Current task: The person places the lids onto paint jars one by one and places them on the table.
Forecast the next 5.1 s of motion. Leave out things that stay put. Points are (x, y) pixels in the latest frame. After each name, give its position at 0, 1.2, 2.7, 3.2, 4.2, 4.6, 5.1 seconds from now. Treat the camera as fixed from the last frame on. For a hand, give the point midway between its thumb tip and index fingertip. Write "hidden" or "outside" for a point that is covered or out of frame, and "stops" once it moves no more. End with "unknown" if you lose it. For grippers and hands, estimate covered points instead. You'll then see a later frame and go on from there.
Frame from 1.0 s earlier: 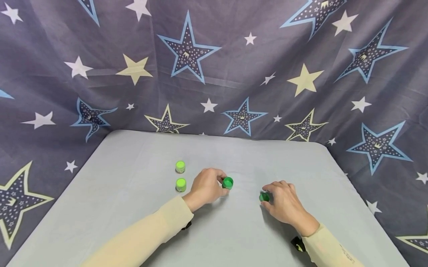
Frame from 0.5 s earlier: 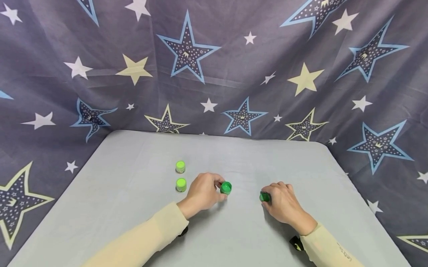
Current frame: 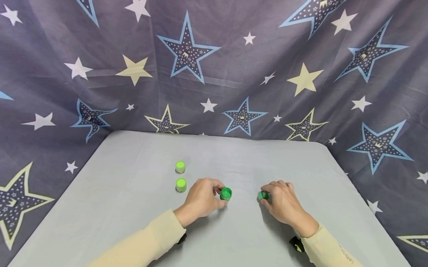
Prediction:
small dark green paint jar: (226, 194) (226, 201) (229, 209) stops
dark green jar lid: (263, 196) (251, 195) (236, 204) (234, 204) stops
left hand: (222, 197) (223, 205) (227, 210) stops
right hand: (256, 194) (243, 194) (227, 204) (225, 205) stops

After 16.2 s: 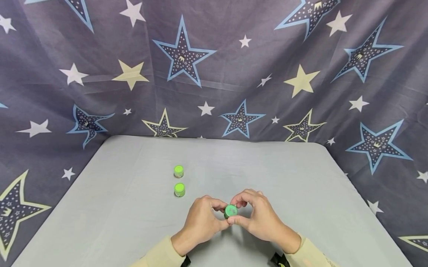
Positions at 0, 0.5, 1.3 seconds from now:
small dark green paint jar: (229, 214) (227, 210) (210, 196)
dark green jar lid: (231, 211) (228, 206) (212, 193)
left hand: (227, 215) (224, 211) (206, 199)
right hand: (224, 213) (225, 209) (232, 207)

